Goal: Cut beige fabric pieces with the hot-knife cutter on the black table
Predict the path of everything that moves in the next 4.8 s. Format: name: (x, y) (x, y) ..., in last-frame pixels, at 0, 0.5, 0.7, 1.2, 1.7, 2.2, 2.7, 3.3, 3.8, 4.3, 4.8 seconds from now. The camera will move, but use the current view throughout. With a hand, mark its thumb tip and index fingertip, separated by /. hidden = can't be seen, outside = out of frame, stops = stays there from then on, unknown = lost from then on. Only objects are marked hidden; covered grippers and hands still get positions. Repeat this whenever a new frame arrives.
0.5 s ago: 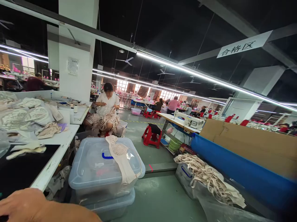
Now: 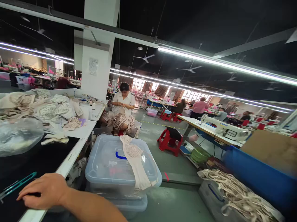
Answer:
right hand: (17, 203)/(18, 202) (32, 188)/(15, 202) (29, 188)/(15, 199) (16, 188)/(18, 180) outside outside outside outside outside outside outside

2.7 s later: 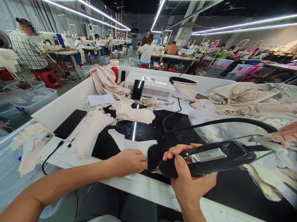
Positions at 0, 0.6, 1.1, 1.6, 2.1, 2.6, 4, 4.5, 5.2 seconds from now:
black hot-knife cutter: (210, 159) (198, 153) (198, 153) (198, 152) (197, 152) (197, 152) (196, 150) (196, 150) (196, 156)
left hand: (143, 163)/(139, 168) (146, 165)/(145, 167) (146, 161)/(145, 162) (143, 163)/(145, 166) (142, 161)/(143, 163) (142, 162)/(144, 164) (141, 160)/(143, 164) (142, 161)/(143, 165) (135, 159)/(143, 163)
right hand: (173, 150)/(191, 146) (166, 146)/(182, 142) (166, 145)/(182, 142) (166, 146)/(182, 142) (166, 145)/(181, 141) (167, 145)/(182, 142) (167, 143)/(182, 140) (167, 143)/(182, 141) (165, 149)/(180, 145)

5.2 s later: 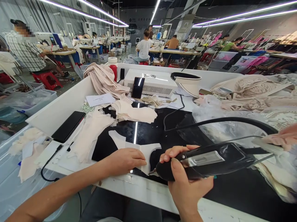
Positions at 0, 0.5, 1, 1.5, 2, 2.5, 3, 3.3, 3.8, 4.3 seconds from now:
black hot-knife cutter: (206, 163) (230, 149) (210, 137) (211, 136) (213, 137) (216, 141) (215, 140) (210, 139) stops
pale beige curved fabric piece: (135, 147) (132, 153) (131, 152) (130, 152) (130, 152) (130, 152) (130, 152) (130, 152) (132, 155) (132, 155)
left hand: (137, 161)/(146, 165) (141, 161)/(151, 165) (155, 161)/(156, 157) (154, 161)/(155, 155) (154, 160)/(156, 155) (153, 160)/(156, 155) (153, 160)/(156, 155) (154, 159)/(157, 155) (147, 154)/(148, 156) (144, 154)/(150, 156)
right hand: (169, 153)/(186, 148) (195, 135)/(214, 136) (182, 129)/(197, 129) (182, 129)/(199, 129) (183, 129)/(201, 129) (186, 132)/(203, 132) (185, 131)/(202, 131) (181, 131)/(198, 131) stops

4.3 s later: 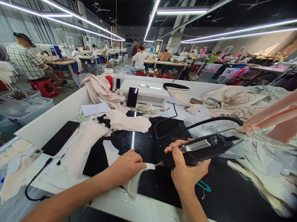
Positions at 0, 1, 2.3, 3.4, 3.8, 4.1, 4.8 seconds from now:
black hot-knife cutter: (198, 150) (187, 146) (191, 151) (203, 162) (203, 166) (204, 167) (188, 155)
left hand: (138, 165)/(144, 167) (139, 166)/(145, 168) (139, 167)/(146, 166) (131, 169)/(138, 170) (129, 170)/(136, 175) (142, 183)/(141, 172) (145, 195)/(145, 171)
right hand: (171, 142)/(187, 142) (165, 140)/(179, 138) (166, 144)/(181, 142) (170, 150)/(189, 151) (171, 153)/(191, 154) (170, 154)/(190, 155) (162, 146)/(178, 145)

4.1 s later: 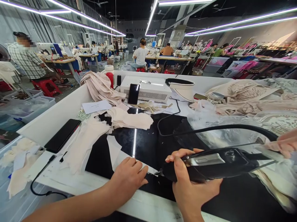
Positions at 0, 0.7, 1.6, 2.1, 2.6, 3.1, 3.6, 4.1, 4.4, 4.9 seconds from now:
black hot-knife cutter: (210, 165) (193, 152) (180, 149) (184, 153) (180, 146) (177, 144) (208, 165) (202, 167) stops
left hand: (145, 179)/(143, 169) (148, 191)/(147, 168) (143, 183)/(147, 170) (138, 186)/(141, 170) (140, 188)/(142, 170) (139, 185)/(141, 169) (125, 162)/(129, 157) (126, 165)/(127, 160) (127, 166)/(129, 165) (140, 179)/(142, 180)
right hand: (173, 151)/(194, 152) (164, 143)/(182, 141) (155, 144)/(170, 142) (157, 145)/(174, 143) (154, 140)/(167, 137) (152, 139)/(166, 135) (169, 153)/(187, 148) (167, 155)/(183, 151) (165, 155)/(180, 151) (165, 156)/(179, 153)

